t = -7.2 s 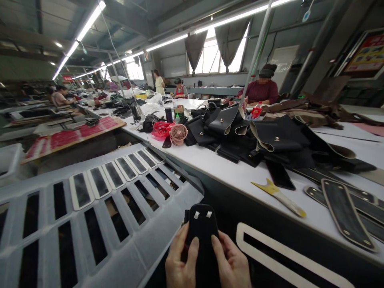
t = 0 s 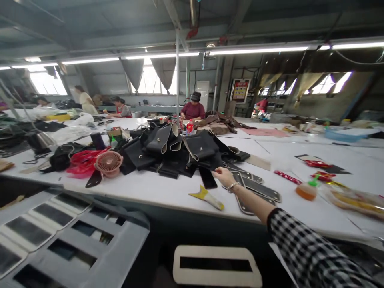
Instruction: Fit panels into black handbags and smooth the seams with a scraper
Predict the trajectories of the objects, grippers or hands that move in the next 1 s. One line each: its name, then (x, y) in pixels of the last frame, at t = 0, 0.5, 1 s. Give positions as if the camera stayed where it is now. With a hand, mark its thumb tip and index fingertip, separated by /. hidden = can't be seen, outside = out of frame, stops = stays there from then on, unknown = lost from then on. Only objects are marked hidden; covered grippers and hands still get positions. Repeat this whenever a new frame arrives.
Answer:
black leather handbag: (200, 148) (200, 144) (208, 137)
right hand: (209, 172)/(211, 172) (193, 154)/(195, 151) (226, 137)/(224, 141)

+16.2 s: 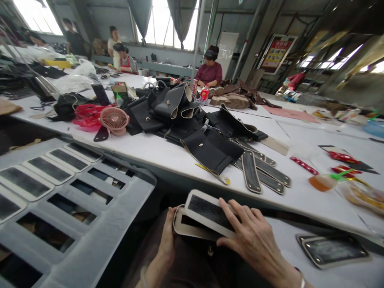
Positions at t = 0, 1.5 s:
black leather handbag: (195, 236) (204, 243)
white-edged black panel: (211, 213) (214, 225)
right hand: (219, 239)/(221, 201) (213, 228)/(200, 213)

